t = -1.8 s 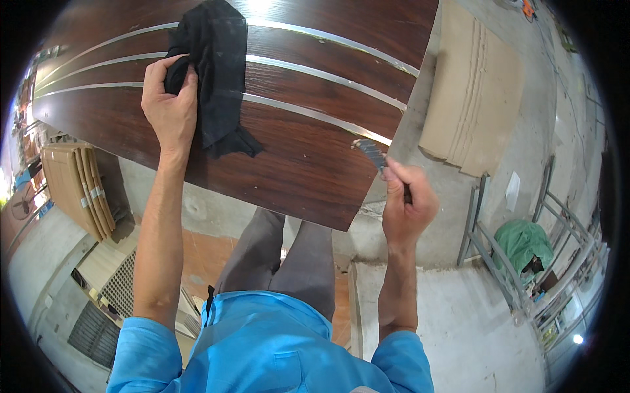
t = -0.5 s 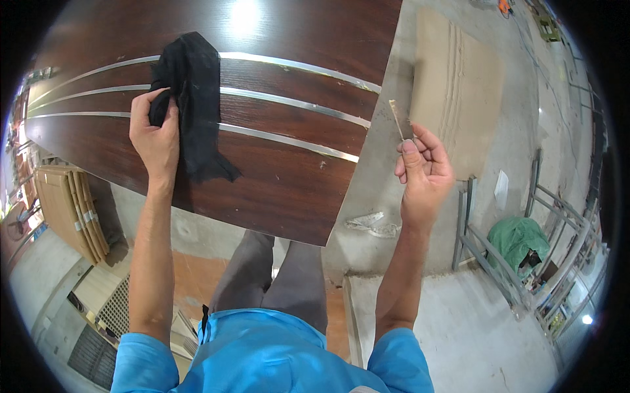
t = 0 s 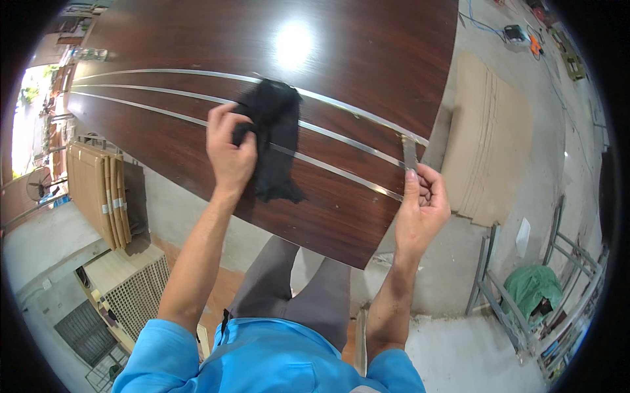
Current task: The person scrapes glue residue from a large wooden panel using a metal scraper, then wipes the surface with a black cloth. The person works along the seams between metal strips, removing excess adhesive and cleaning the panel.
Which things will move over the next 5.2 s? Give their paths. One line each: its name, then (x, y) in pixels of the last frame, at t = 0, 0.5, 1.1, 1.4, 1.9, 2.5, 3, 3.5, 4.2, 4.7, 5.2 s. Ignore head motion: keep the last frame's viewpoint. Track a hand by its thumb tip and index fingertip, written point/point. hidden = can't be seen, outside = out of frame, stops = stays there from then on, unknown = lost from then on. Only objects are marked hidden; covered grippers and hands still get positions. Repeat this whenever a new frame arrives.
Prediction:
black cloth: (273, 138) (328, 246) (313, 240) stops
metal scraper blade: (411, 159) (414, 172) (425, 174) (423, 172) (421, 169) (418, 170) (416, 169) (409, 163) (406, 162) (394, 153) (402, 156)
left hand: (249, 134)/(250, 123) (301, 238)/(311, 236) (282, 235)/(297, 236) stops
right hand: (411, 173)/(415, 167) (415, 188)/(428, 168) (417, 191)/(434, 174) (421, 188)/(434, 170) (420, 187)/(431, 169) (414, 188)/(427, 167) (412, 187)/(425, 165) (408, 183)/(418, 159) (402, 182)/(411, 155) (399, 173)/(407, 149) (396, 177)/(407, 151)

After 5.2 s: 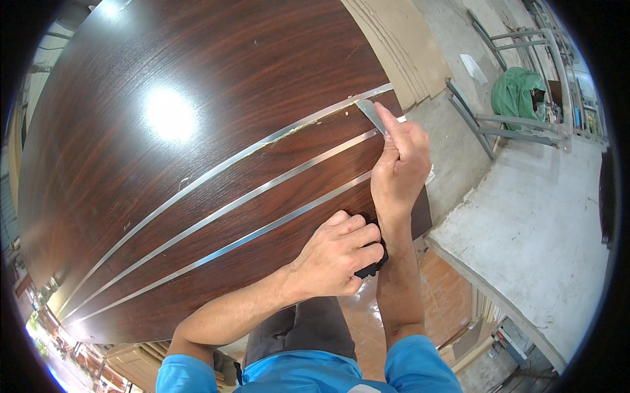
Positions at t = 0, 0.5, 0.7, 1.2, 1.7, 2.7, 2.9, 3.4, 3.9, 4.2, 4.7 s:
black cloth: (376, 251) (374, 252) (373, 253) (372, 256) (367, 261) (350, 269) stops
metal scraper blade: (373, 117) (358, 122) (354, 123) (371, 121) (362, 124) (351, 135) (343, 136) (355, 130) (344, 139) (348, 135) (334, 142)
left hand: (352, 272)/(368, 260) (353, 276)/(369, 262) (353, 279)/(370, 265) (353, 278)/(367, 268) (358, 282)/(367, 271) (332, 291)/(343, 280) (332, 291)/(344, 280) (337, 289)/(343, 281) stops
right hand: (384, 138)/(373, 109) (376, 134)/(359, 110) (372, 135)/(355, 113) (387, 139)/(373, 112) (382, 142)/(365, 116) (364, 159)/(352, 126) (366, 158)/(348, 127) (362, 145)/(358, 121) (349, 149)/(353, 129) (352, 148)/(356, 122) (349, 156)/(339, 130)

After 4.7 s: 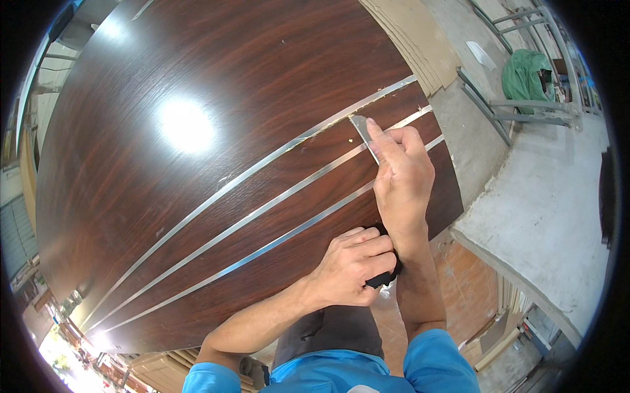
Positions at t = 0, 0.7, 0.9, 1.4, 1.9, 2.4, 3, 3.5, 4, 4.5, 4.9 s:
black cloth: (387, 257) (377, 268) (375, 267) (375, 269) (377, 267) (378, 266) (379, 262) stops
metal scraper blade: (365, 135) (348, 142) (343, 142) (339, 147) (353, 141) (357, 139) (367, 131) (384, 124) (399, 118) (384, 123) (392, 120)
left hand: (374, 277)/(381, 270) (372, 290)/(375, 279) (371, 291)/(374, 278) (372, 293)/(374, 279) (373, 289)/(375, 277) (371, 288)/(375, 278) stops
right hand: (381, 148)/(370, 122) (366, 153)/(352, 126) (363, 156)/(349, 131) (359, 162)/(339, 134) (377, 155)/(355, 129) (372, 140)/(368, 125) (375, 138)/(370, 124) (394, 129)/(392, 117) (411, 124)/(407, 112) (396, 124)/(395, 115) (409, 122)/(405, 114)

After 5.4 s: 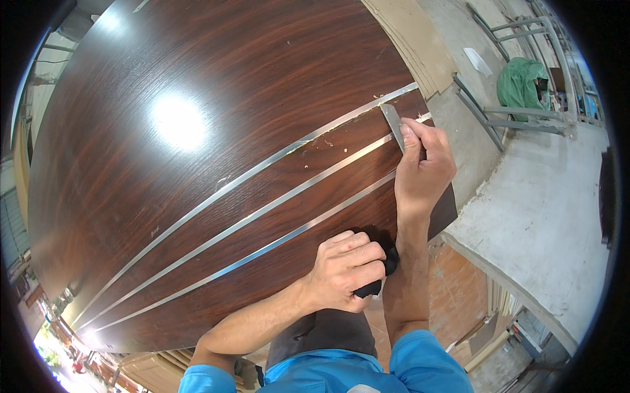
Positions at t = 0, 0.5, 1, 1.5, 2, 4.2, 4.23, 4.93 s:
black cloth: (381, 265) (380, 268) (377, 268) (378, 266) (346, 232) (399, 226) (399, 226) (309, 250)
metal scraper blade: (395, 124) (381, 133) (366, 141) (353, 146) (459, 153) (430, 133) (433, 135) (448, 215)
left hand: (367, 284)/(373, 275) (369, 287)/(374, 277) (366, 290)/(372, 278) (367, 293)/(372, 277) (317, 237)/(321, 207) (377, 229)/(397, 210) (377, 229)/(397, 210) (289, 272)/(297, 241)
right hand: (409, 126)/(406, 121) (392, 138)/(391, 132) (379, 143)/(379, 138) (372, 145)/(370, 139) (468, 157)/(462, 147) (439, 143)/(441, 137) (440, 143)/(442, 137) (446, 218)/(445, 209)

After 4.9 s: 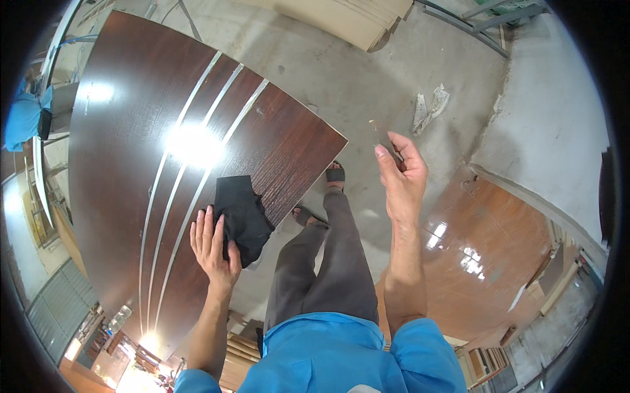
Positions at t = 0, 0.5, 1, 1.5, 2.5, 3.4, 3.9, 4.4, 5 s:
metal scraper blade: (385, 141) (400, 152) (352, 130) (347, 129) hidden (351, 116) (340, 118) (338, 148) (341, 138)
left hand: (228, 241)/(221, 214) (232, 227)/(225, 205) (228, 227)/(221, 202) stops
right hand: (378, 147)/(382, 136) (392, 164)/(390, 148) (360, 135)/(360, 123) (352, 139)/(352, 134) (335, 167)/(332, 161) (354, 126)/(354, 121) (364, 124)/(356, 124) (357, 144)/(351, 142) (346, 149)/(344, 146)

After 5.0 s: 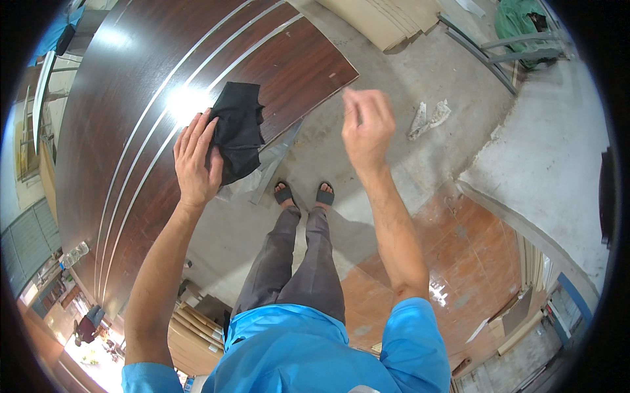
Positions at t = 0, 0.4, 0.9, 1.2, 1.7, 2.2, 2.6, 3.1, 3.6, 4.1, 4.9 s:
black cloth: (235, 133) (235, 133) (236, 132) (237, 131) (238, 128) (133, 195) (137, 196) (137, 195) (133, 196) (135, 196) (140, 194)
metal scraper blade: (353, 81) (356, 75) (346, 80) (327, 91) (297, 109) (269, 129) (269, 133) (269, 140) (269, 146) (258, 159) (243, 175)
left hand: (211, 151)/(216, 119) (210, 151)/(215, 118) (212, 151)/(215, 119) (217, 150)/(216, 119) (225, 142)/(221, 112) (132, 207)/(121, 203) (134, 207)/(126, 206) (134, 207)/(125, 207) (131, 207)/(123, 207) (133, 208)/(124, 207) (137, 206)/(128, 205)
right hand: (354, 92)/(354, 87) (360, 86)/(361, 81) (358, 88)/(356, 81) (347, 97)/(345, 90) (331, 106)/(327, 97) (287, 139)/(281, 131) (283, 142)/(276, 137) (275, 164)/(272, 159) (279, 147)/(276, 146) (294, 135)/(291, 129) (250, 182)/(245, 177)

